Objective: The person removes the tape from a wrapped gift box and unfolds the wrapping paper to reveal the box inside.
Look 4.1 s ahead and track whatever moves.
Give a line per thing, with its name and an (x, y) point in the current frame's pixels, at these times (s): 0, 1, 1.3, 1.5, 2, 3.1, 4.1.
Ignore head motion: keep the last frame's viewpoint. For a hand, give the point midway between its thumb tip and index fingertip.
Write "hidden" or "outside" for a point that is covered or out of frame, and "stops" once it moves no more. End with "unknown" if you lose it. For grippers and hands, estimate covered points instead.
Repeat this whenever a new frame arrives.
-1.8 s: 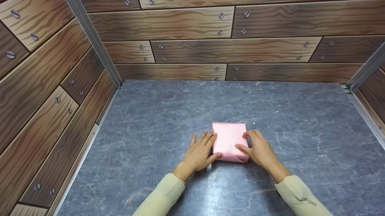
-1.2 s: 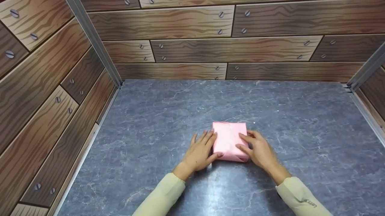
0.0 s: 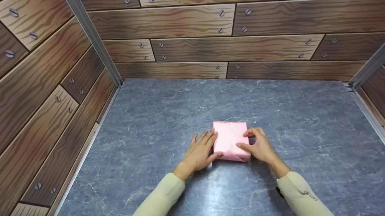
right hand: (245, 142) (246, 140) (246, 139) (245, 139) (247, 142) (251, 134) (258, 138)

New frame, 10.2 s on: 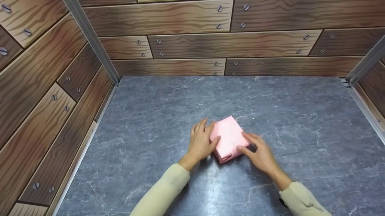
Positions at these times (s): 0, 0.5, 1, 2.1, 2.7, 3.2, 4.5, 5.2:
pink wrapped gift box: (229, 139) (227, 137) (224, 137) stops
left hand: (223, 132) (221, 136) (223, 140) stops
right hand: (245, 141) (246, 138) (244, 134) (235, 134) (237, 131) (235, 132) (242, 129) (246, 130)

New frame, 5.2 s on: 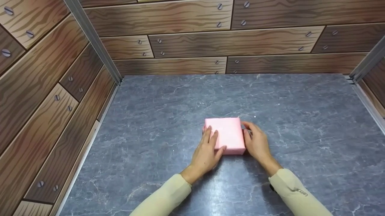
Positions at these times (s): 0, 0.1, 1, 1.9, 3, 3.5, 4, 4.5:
right hand: (247, 128) (248, 129) (246, 131) (239, 134) (246, 128) (236, 139) (245, 131) (237, 137)

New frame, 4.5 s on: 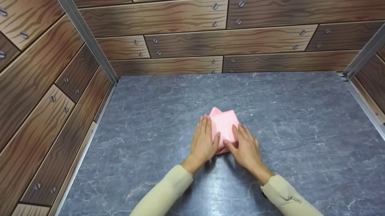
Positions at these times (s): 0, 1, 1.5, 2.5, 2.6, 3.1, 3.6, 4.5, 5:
right hand: (234, 135) (240, 129) (233, 133) (229, 124) (229, 124) (231, 123) (237, 125) (244, 124) (248, 124)

